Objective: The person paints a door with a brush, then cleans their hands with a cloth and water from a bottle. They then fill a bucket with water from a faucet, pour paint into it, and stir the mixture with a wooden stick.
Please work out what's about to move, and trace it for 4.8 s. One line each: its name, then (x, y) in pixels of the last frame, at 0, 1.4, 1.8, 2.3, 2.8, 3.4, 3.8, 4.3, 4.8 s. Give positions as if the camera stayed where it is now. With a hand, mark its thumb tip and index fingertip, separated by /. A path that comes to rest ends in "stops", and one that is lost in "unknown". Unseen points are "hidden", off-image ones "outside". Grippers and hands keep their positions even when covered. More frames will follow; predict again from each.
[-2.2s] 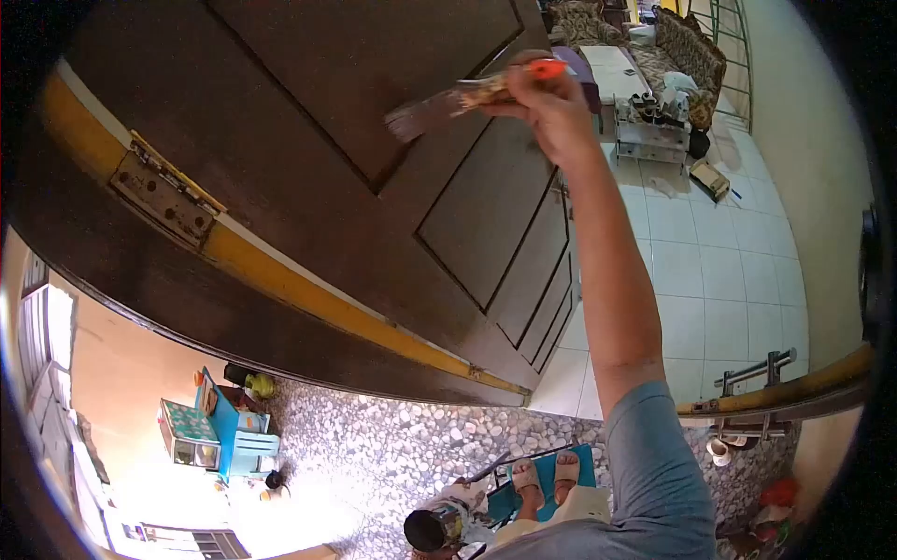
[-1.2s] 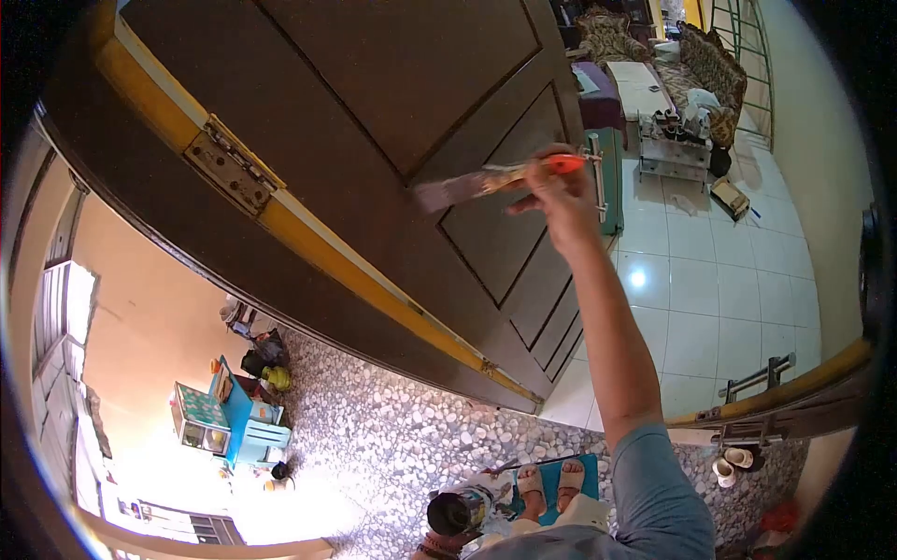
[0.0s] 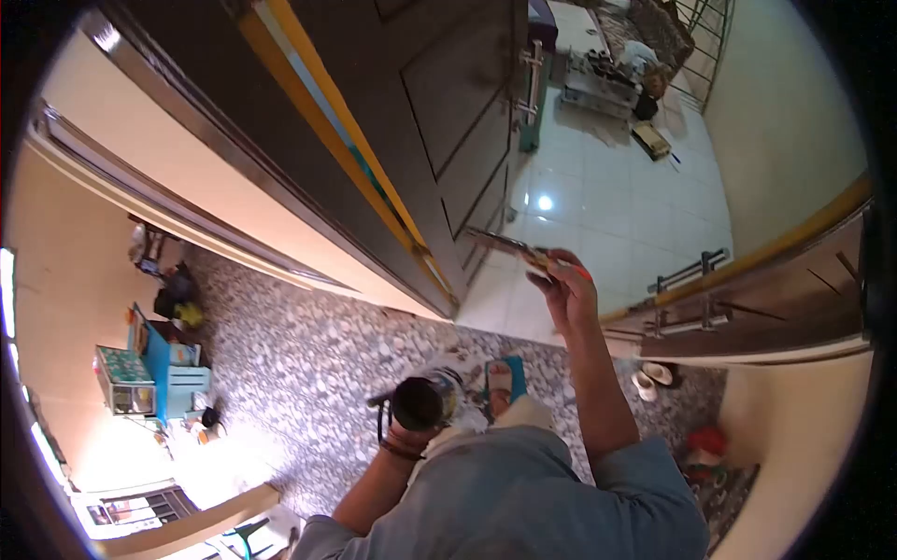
paintbrush with orange-tipped handle: (527, 253) (566, 348) (509, 325) (598, 438) (511, 482) (455, 534) (331, 531) (250, 502) (198, 482)
small paint can wrapped in paper: (423, 402) (380, 407) (425, 427) (451, 488) (442, 519) (410, 536) (336, 528) (265, 512) (211, 492)
left hand: (416, 380)/(441, 369) (394, 398)/(380, 386) (414, 420)/(423, 406) (436, 487)/(448, 480) (432, 523)/(437, 512) (391, 533)/(399, 531) (324, 529)/(328, 525) (261, 515)/(257, 507) (210, 496)/(206, 489)
right hand: (555, 267)/(551, 251) (573, 344)/(572, 338) (514, 321)/(514, 317) (608, 444)/(613, 434) (512, 482)/(512, 476) (464, 533)/(460, 533) (329, 527)/(328, 528) (242, 493)/(243, 495) (190, 473)/(192, 476)

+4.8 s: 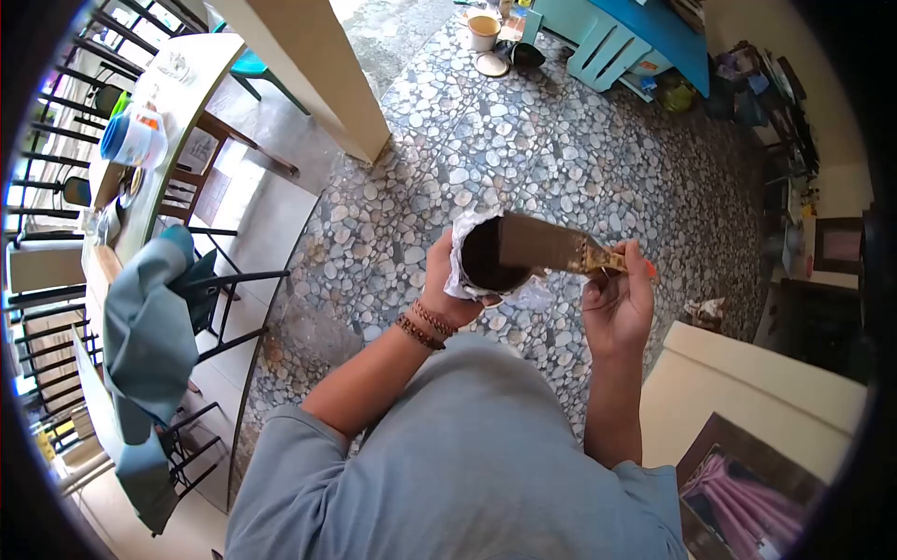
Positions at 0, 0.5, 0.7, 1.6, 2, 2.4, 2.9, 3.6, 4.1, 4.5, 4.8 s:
paintbrush with orange-tipped handle: (577, 253) outside outside outside outside outside (481, 4) (496, 11) (511, 8) (509, 6) outside
small paint can wrapped in paper: (489, 255) outside outside outside outside outside (481, 1) stops
left hand: (457, 220)/(502, 220) outside outside outside outside outside (480, 0)/(481, 6) (484, 3)/(478, 7) outside stops
right hand: (640, 244)/(622, 242) outside outside outside outside outside (493, 2)/(491, 3) (505, 8)/(503, 8) (518, 3)/(517, 3) outside/(515, 2) outside

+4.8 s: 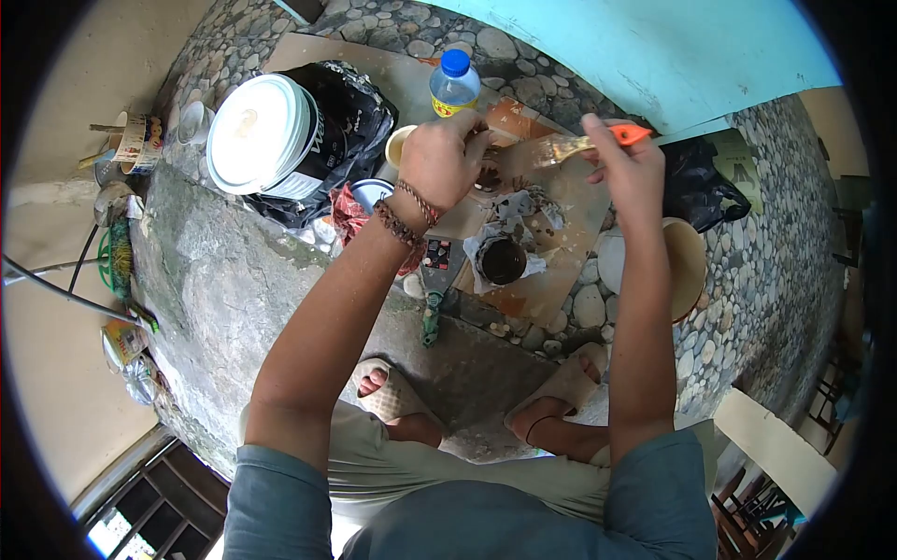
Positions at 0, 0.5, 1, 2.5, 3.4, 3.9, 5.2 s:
paintbrush with orange-tipped handle: (568, 147) (518, 144) (528, 146) (503, 155) (503, 155) (503, 155) hidden
plastic bottle with yellow label: (454, 87) (454, 87) (454, 87) (459, 73) (559, 214) (599, 196) (574, 182)
blue bottle cap: (455, 62) (455, 62) (455, 62) (489, 20) hidden hidden (444, 244)
wooden stirring stick: (492, 137) (472, 139) (474, 138) hidden hidden (483, 151) hidden
left hand: (493, 137)/(480, 129) (479, 143)/(464, 136) (483, 139)/(468, 132) (417, 140)/(403, 123) (525, 152)/(474, 188) (467, 234)/(463, 221) (500, 139)/(479, 138)
right hand: (590, 117)/(592, 127) (526, 109)/(548, 127) (537, 112)/(558, 131) (459, 81)/(468, 48) (545, 249)/(561, 171) (579, 218)/(604, 153) (575, 212)/(579, 149)

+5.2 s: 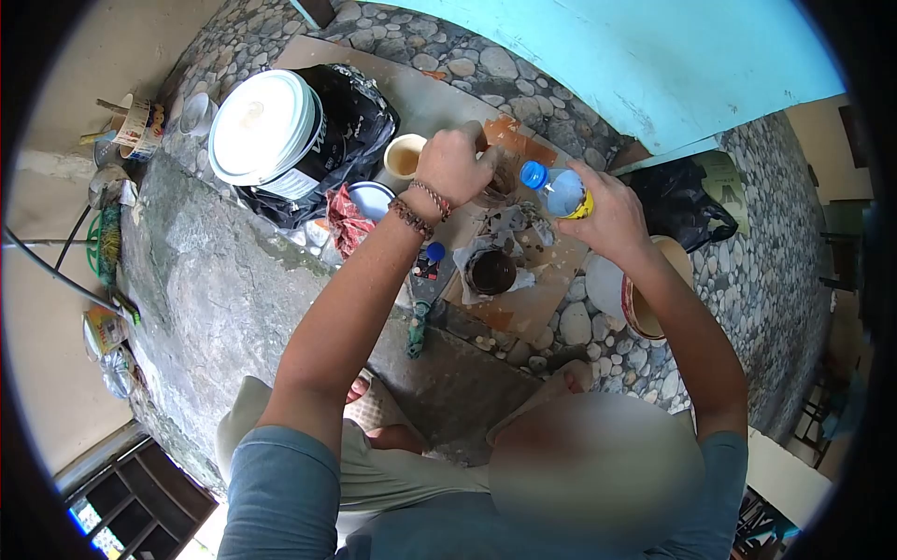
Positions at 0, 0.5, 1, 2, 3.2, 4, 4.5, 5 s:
plastic bottle with yellow label: (568, 195) (570, 189) (574, 185) (578, 184) (580, 183) stops
left hand: (499, 150)/(478, 147) (490, 155)/(467, 155) (487, 162)/(464, 166) (486, 171)/(466, 175) unknown
right hand: (567, 223)/(573, 163) (567, 213)/(567, 155) (567, 209)/(566, 151) (569, 202)/(564, 151) (577, 191)/(566, 151) stops

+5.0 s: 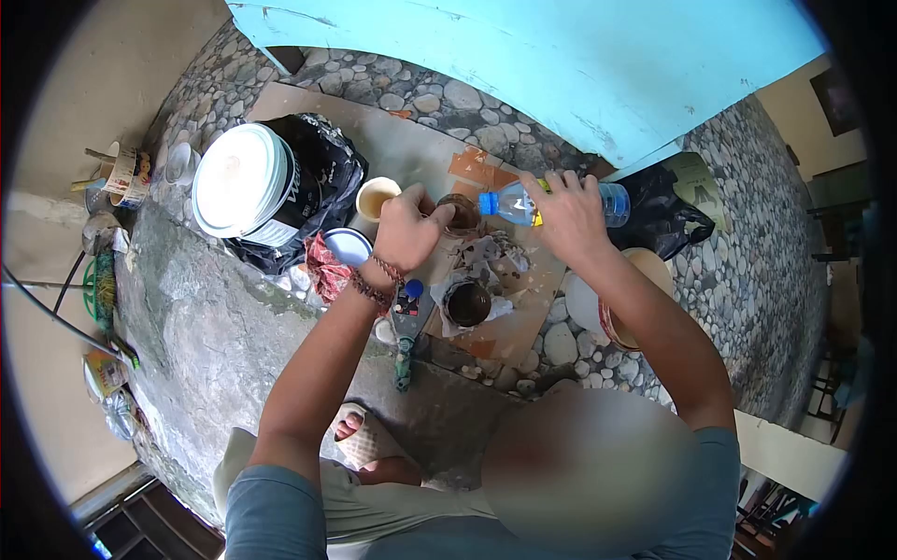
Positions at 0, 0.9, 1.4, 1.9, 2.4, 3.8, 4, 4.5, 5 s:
paintbrush with orange-tipped handle: hidden hidden hidden hidden hidden (416, 144) (404, 122) (368, 102) (356, 101)
plastic bottle with yellow label: (548, 204) (548, 205) (546, 205) (536, 211) (534, 203) (571, 212) (566, 202) (491, 154) (463, 152)
paint-stained clear plastic cup: (458, 216) (458, 216) (458, 216) (458, 216) (458, 216) (443, 177) (437, 156) (418, 142) (397, 139)
left hand: (448, 210)/(427, 216) (446, 211)/(427, 215) (447, 212)/(428, 215) (446, 209)/(427, 212) (448, 193)/(435, 189) (453, 177)/(429, 148) (445, 157)/(423, 129) (419, 139)/(403, 100) (401, 147)/(382, 102)
right hand: (539, 222)/(530, 175) (539, 224)/(529, 175) (542, 212)/(528, 176) (534, 226)/(526, 180) (516, 220)/(539, 167) (556, 228)/(578, 181) (551, 217)/(576, 168) (479, 168)/(501, 125) (453, 173)/(475, 124)

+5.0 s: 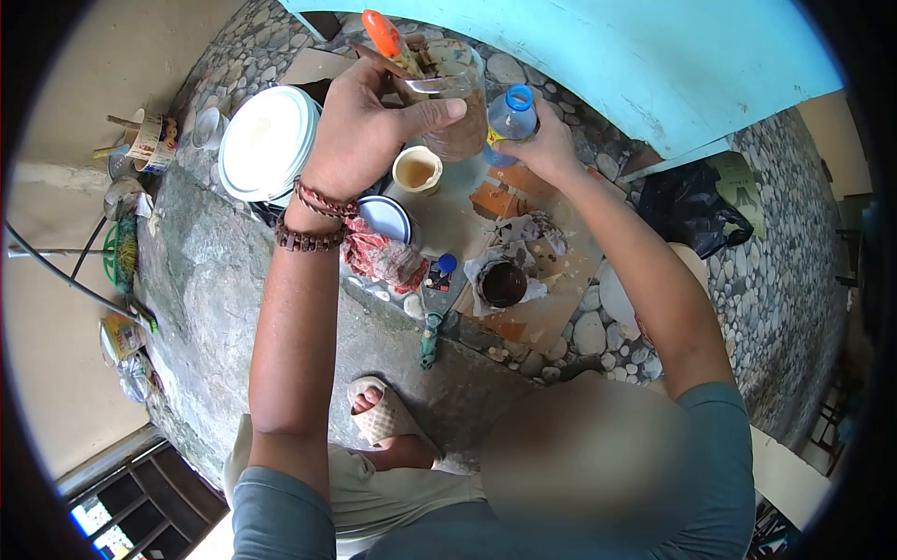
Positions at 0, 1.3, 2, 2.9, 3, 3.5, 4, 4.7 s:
paintbrush with orange-tipped handle: (402, 59) (375, 48) (429, 66) (433, 90) (422, 82) (392, 58) (351, 48) (412, 68)
plastic bottle with yellow label: (509, 126) (487, 117) hidden hidden hidden hidden (496, 110) hidden
paint-stained clear plastic cup: (447, 101) (415, 96) (468, 106) (482, 123) (476, 124) (457, 119) (430, 102) (469, 133)
wooden stirring stick: (381, 63) hidden (412, 71) (400, 101) (388, 94) (364, 56) (317, 48) (381, 67)
left hand: (451, 110)/(431, 63) (447, 97)/(406, 61) (487, 124)/(447, 57) (498, 170)/(457, 62) (493, 166)/(443, 52) (472, 128)/(439, 62) (424, 93)/(404, 43) (481, 147)/(454, 71)
right hand: (497, 146)/(522, 98) (468, 146)/(495, 95) (517, 118)/(470, 132) (537, 122)/(490, 117) (532, 124)/(485, 122) (521, 122)/(484, 150) (534, 125)/(483, 172) (525, 136)/(496, 134)

